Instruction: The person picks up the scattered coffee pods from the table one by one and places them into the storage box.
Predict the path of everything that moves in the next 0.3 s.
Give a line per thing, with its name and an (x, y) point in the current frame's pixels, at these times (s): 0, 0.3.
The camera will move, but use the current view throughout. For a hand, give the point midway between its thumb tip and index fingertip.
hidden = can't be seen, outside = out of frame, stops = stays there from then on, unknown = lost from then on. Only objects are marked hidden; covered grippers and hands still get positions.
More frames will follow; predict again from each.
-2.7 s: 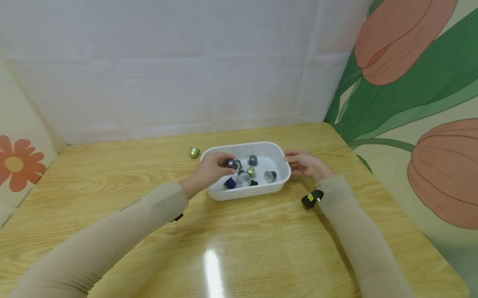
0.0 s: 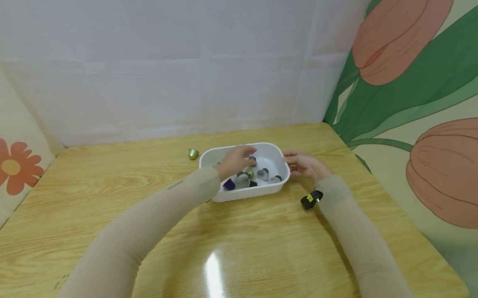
left hand: (248, 156) (237, 153)

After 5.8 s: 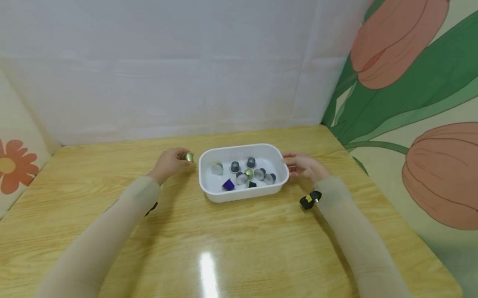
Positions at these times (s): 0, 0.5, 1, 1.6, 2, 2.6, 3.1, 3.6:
green coffee pod: (188, 157) (187, 159) (186, 160) (188, 159) (192, 160) (200, 163) (209, 165) (215, 180)
left hand: (183, 157) (182, 159) (181, 160) (182, 160) (187, 162) (195, 165) (203, 166) (206, 163)

